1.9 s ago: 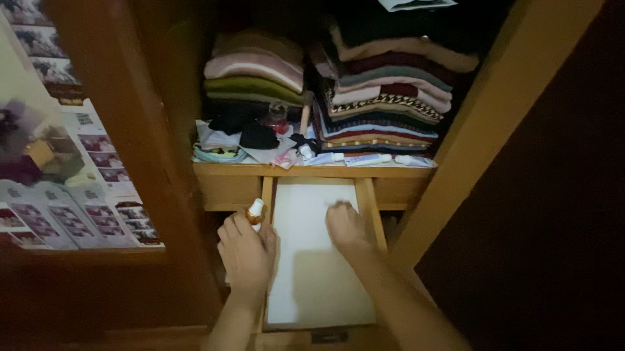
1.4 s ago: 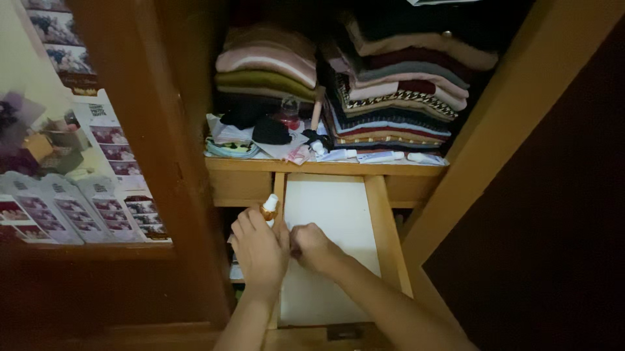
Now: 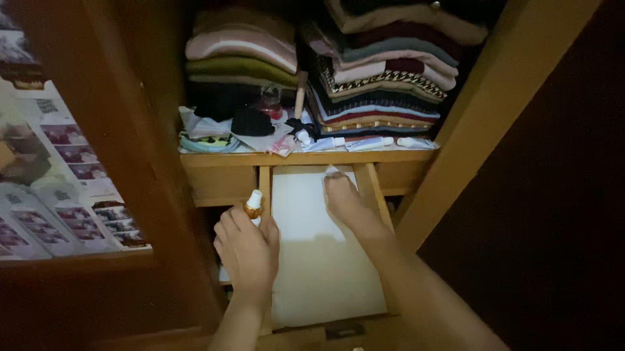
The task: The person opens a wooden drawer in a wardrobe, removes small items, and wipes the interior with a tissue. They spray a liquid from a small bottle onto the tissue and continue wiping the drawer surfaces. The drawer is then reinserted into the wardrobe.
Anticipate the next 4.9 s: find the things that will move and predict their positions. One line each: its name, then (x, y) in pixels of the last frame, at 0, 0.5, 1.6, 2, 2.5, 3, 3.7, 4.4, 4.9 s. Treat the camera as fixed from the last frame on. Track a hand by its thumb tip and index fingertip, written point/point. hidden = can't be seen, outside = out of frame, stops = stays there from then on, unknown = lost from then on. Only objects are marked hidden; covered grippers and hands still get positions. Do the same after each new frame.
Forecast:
small white spray bottle with gold collar: (252, 214) (252, 216) (255, 215) (253, 214) (247, 280) (245, 277) (245, 272) (250, 273) (246, 277)
crumpled white tissue: (332, 173) (341, 192) hidden hidden (286, 292) hidden hidden hidden hidden
left hand: (272, 222)/(242, 207) (273, 222)/(243, 210) (276, 222)/(246, 211) (272, 222)/(243, 206) (275, 284)/(233, 265) (266, 276)/(230, 263) (270, 272)/(234, 262) (268, 272)/(235, 263) (267, 276)/(231, 267)
right hand: (335, 192)/(329, 189) (341, 209)/(341, 204) (328, 280)/(323, 279) (303, 309)/(299, 303) (287, 282)/(291, 282) (319, 295)/(320, 288) (357, 297)/(353, 291) (342, 300)/(345, 300) (309, 310)/(309, 308)

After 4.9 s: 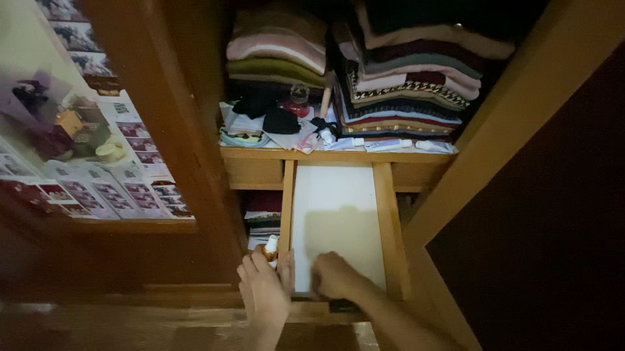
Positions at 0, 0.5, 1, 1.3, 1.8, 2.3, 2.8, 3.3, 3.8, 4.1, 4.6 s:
small white spray bottle with gold collar: (270, 257) (269, 260) (269, 255) (267, 258) (269, 256) (270, 257) (267, 264) (298, 279) (335, 304) (352, 278) (355, 279)
crumpled white tissue: hidden hidden hidden hidden hidden (323, 274) (345, 268) (340, 261) (362, 235) (400, 229) (391, 223)
left hand: (286, 258)/(259, 248) (284, 263)/(260, 253) (284, 259)/(263, 255) (284, 262)/(262, 256) (287, 258)/(260, 250) (287, 259)/(260, 249) (287, 258)/(260, 247) (325, 264)/(311, 251) (367, 304)/(364, 270) (382, 264)/(362, 245) (344, 226)/(365, 252)
right hand: (320, 287)/(320, 285) (371, 288)/(369, 283) (304, 287)/(303, 282) (357, 254)/(362, 264) (316, 286)/(320, 279) (334, 268)/(330, 262) (368, 266)/(356, 254) (368, 261)/(362, 250) (370, 254)/(368, 247) (414, 238)/(410, 230) (410, 233)/(406, 228)

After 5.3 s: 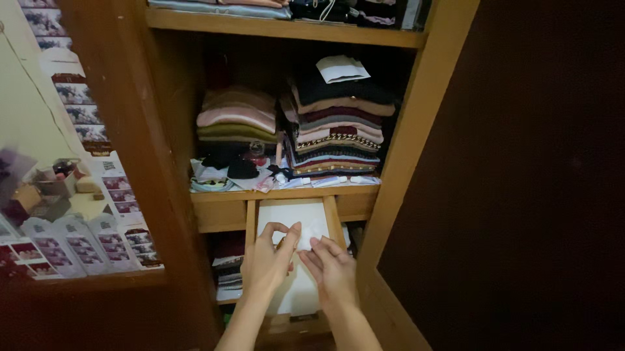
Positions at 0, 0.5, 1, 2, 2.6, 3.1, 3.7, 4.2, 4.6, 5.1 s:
small white spray bottle with gold collar: (280, 255) (278, 248) (279, 244) (237, 244) (238, 244) (236, 242) stops
crumpled white tissue: (309, 240) (305, 247) (306, 246) hidden hidden (309, 207) (326, 233) (259, 224) (258, 217) hidden
left hand: (298, 227)/(289, 234) (297, 227)/(288, 224) (296, 227)/(291, 232) (257, 235)/(222, 220) (253, 238)/(221, 220) (254, 238)/(219, 222) (256, 238)/(222, 221) (255, 237)/(221, 221) (247, 231)/(219, 224) (245, 229)/(217, 224)
right hand: (317, 243)/(316, 241) (318, 237)/(313, 237) (318, 237)/(313, 238) (306, 213)/(305, 205) (308, 211)/(309, 205) (303, 220)/(304, 215) (314, 258)/(313, 247) (274, 237)/(257, 226) (258, 219)/(253, 211) (260, 240)/(259, 239)

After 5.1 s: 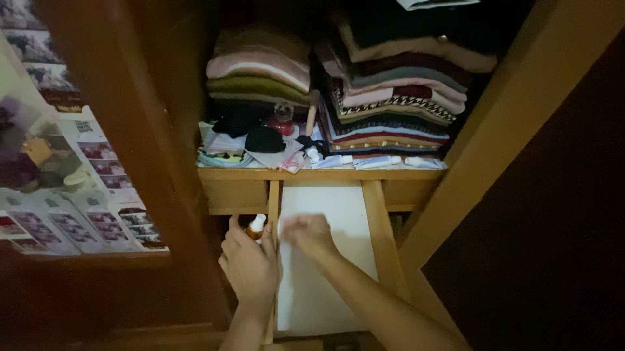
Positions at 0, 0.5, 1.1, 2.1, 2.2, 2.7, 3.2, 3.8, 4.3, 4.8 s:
wooden drawer with white lining: (328, 259) (328, 259) (328, 259) hidden hidden hidden (346, 261) (335, 262) (346, 276) outside
small white spray bottle with gold collar: (253, 236) (252, 233) (293, 155) outside outside outside stops
crumpled white tissue: hidden hidden (346, 187) hidden hidden hidden (421, 180) (432, 248) (466, 284) (432, 305)
left hand: (269, 226)/(233, 216) (267, 226)/(231, 215) (303, 171)/(264, 120) outside outside (342, 25)/outside (286, 212)/(255, 201) (295, 258)/(280, 269) (300, 290)/(279, 293) outside
right hand: (286, 233)/(285, 232) (321, 269)/(316, 266) (330, 194)/(340, 156) outside outside outside (427, 184)/(423, 171) (435, 248)/(435, 235) (472, 281)/(470, 269) (440, 303)/(427, 289)

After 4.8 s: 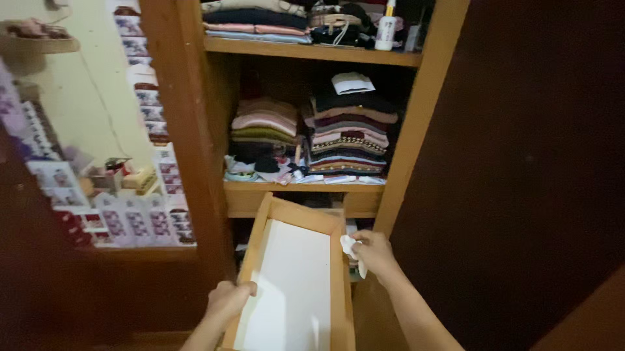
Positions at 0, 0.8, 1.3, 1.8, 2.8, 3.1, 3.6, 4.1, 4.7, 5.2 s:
wooden drawer with white lining: (293, 283) (190, 256) (175, 234) (190, 227) (261, 280) (269, 261) (268, 250) (259, 272) (263, 278) (267, 276)
crumpled white tissue: (352, 250) (250, 243) (237, 251) (255, 247) (291, 231) (294, 192) hidden hidden hidden (225, 204)
left hand: (252, 292)/(236, 295) (171, 277)/(160, 226) (159, 271)/(132, 214) (147, 278)/(121, 226) (204, 306)/(201, 320) (207, 282)/(217, 290) (207, 273)/(209, 280) (192, 300)/(196, 306) (195, 313)/(201, 318) (196, 314)/(199, 317)
right hand: (355, 247)/(350, 242) (257, 202)/(248, 205) (260, 216)/(249, 205) (276, 212)/(265, 199) (286, 220)/(295, 212) (302, 188)/(296, 169) (261, 215)/(251, 185) (290, 194)/(287, 190) (247, 225)/(243, 225) (238, 218)/(231, 214)

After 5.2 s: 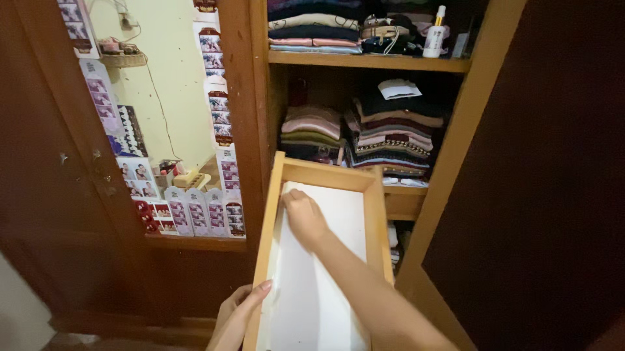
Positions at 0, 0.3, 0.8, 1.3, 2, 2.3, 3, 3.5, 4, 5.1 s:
wooden drawer with white lining: (320, 261) (306, 263) (302, 261) (313, 256) (314, 239) (317, 247) (316, 248) (313, 243) (312, 265) (315, 276)
crumpled white tissue: (285, 196) hidden hidden hidden (300, 324) (319, 294) (360, 229) (387, 186) (386, 222) (379, 208)
left hand: (265, 285)/(263, 292) (255, 287)/(252, 295) (248, 286)/(248, 297) (261, 288)/(253, 290) (267, 271)/(253, 266) (263, 279)/(258, 277) (269, 284)/(251, 280) (259, 274)/(260, 279) (269, 262)/(247, 264) (274, 295)/(249, 285)
right hand: (296, 209)/(290, 205) (333, 230)/(330, 230) (302, 251)/(298, 248) (273, 301)/(268, 299) (299, 322)/(291, 323) (314, 219)/(301, 219) (351, 219)/(347, 220) (359, 206)/(378, 197) (365, 240)/(374, 236) (385, 207)/(386, 201)

